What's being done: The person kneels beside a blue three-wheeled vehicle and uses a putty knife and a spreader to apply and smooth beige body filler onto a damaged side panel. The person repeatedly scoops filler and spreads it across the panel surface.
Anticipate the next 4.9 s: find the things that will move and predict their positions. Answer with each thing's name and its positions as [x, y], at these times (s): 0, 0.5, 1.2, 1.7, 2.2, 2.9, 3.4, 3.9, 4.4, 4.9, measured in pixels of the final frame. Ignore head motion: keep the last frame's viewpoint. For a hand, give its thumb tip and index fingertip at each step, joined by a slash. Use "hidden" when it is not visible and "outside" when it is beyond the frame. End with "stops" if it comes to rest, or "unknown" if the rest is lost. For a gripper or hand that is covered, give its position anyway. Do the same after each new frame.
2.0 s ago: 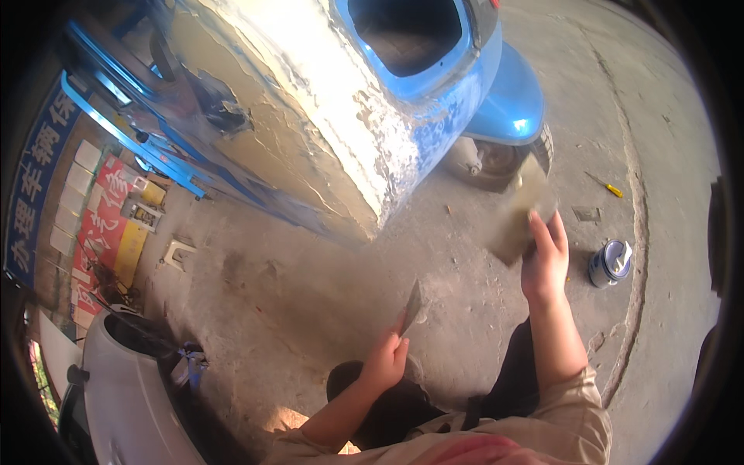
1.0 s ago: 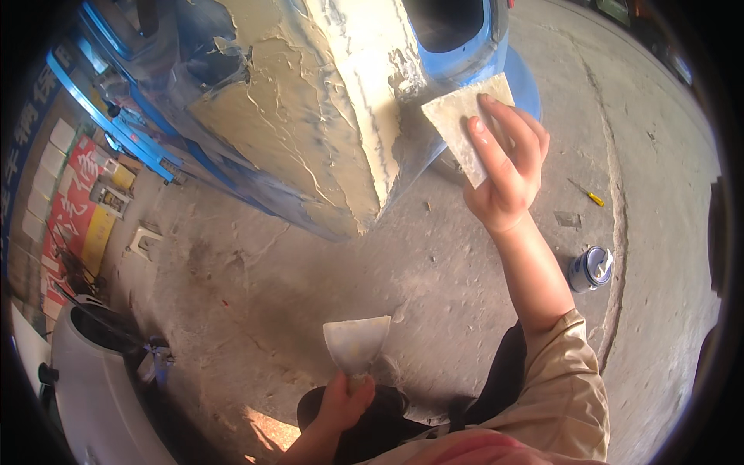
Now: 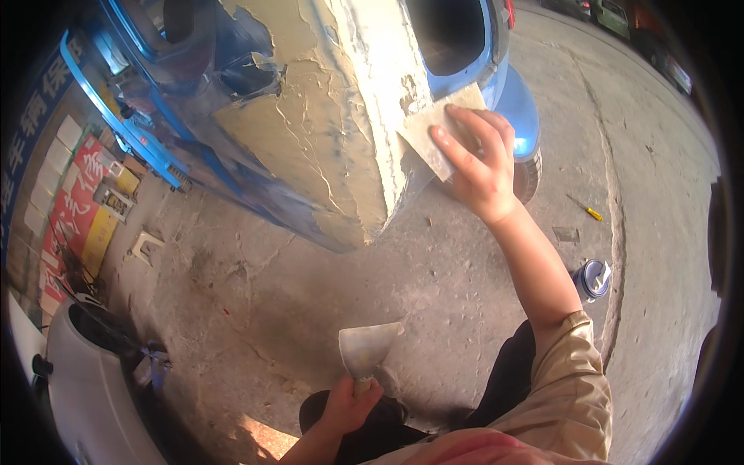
wide-blade putty knife: [367, 349] [370, 346] [366, 347] [365, 351] [383, 356] [383, 353] [437, 310] [406, 397] [322, 461] outside
flat rectangular filler spreader: [444, 128] [438, 129] [424, 123] [426, 164] [455, 279] [434, 343] [467, 316] [466, 422] [585, 192] outside
left hand: [376, 387]/[372, 389] [378, 385]/[373, 388] [376, 385]/[370, 385] [376, 388]/[371, 390] [367, 380]/[381, 393] [371, 371]/[389, 365] [435, 332]/[432, 323] [413, 418]/[401, 415] outside outside
right hand: [458, 145]/[436, 127] [456, 147]/[431, 126] [444, 142]/[414, 118] [427, 181]/[412, 170] [455, 292]/[444, 274] [454, 338]/[435, 332] [476, 313]/[473, 305] [482, 415]/[475, 410] [588, 212]/[581, 193] [468, 11]/outside

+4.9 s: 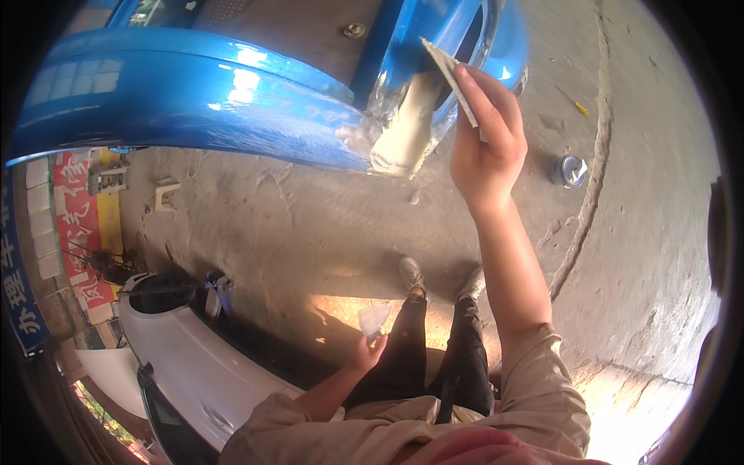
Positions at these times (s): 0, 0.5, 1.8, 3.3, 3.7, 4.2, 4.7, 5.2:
wide-blade putty knife: [373, 321] [368, 320] [401, 306] [426, 308] [452, 326] [399, 311] stops
flat rectangular filler spreader: [453, 84] [439, 110] [477, 105] [504, 299] [512, 366] [511, 137] [431, 103] [448, 158]
left hand: [385, 337]/[380, 337] [379, 337]/[374, 337] [390, 315]/[406, 325] [424, 337]/[437, 325] [428, 333]/[452, 318] [402, 342]/[399, 329] stops
right hand: [470, 116]/[453, 74] [456, 133]/[429, 105] [483, 131]/[479, 93] [508, 307]/[499, 295] [528, 323]/[505, 319] [516, 154]/[512, 128] [450, 138]/[437, 98] [460, 175]/[451, 138]

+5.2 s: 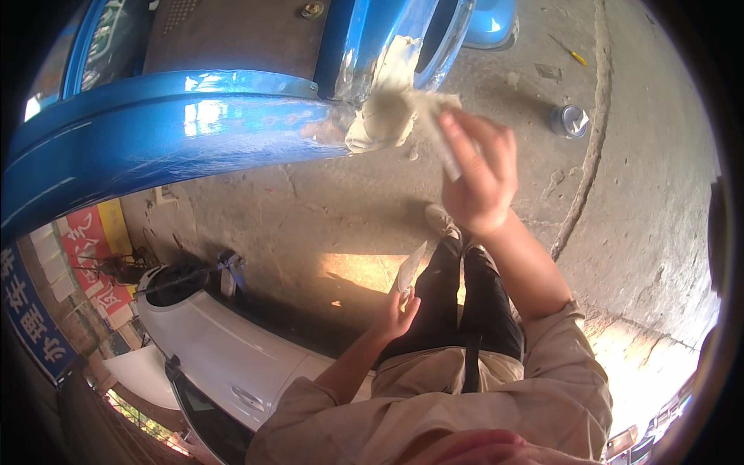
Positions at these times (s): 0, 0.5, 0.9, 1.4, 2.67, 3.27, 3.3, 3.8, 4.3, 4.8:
wide-blade putty knife: [409, 271] [409, 269] [410, 268] [409, 256] [431, 261] [424, 260] [425, 260] [365, 300] [342, 299] [334, 298]
flat rectangular filler spreader: [437, 128] [402, 105] [394, 145] [462, 221] [500, 143] [498, 133] [497, 135] [385, 156] [380, 211] [424, 195]
left hand: [415, 302]/[411, 291] [415, 300]/[411, 286] [415, 299]/[411, 288] [400, 273]/[412, 282] [432, 271]/[447, 284] [430, 273]/[440, 287] [430, 274]/[441, 289] [371, 302]/[396, 309] [349, 302]/[373, 302] [338, 314]/[360, 300]
right hand: [452, 142]/[437, 109] [419, 130]/[395, 95] [414, 165]/[391, 142] [480, 225]/[468, 210] [501, 152]/[481, 131] [500, 164]/[490, 126] [492, 157]/[485, 117] [396, 172]/[379, 151] [399, 230]/[381, 210] [447, 213]/[427, 187]

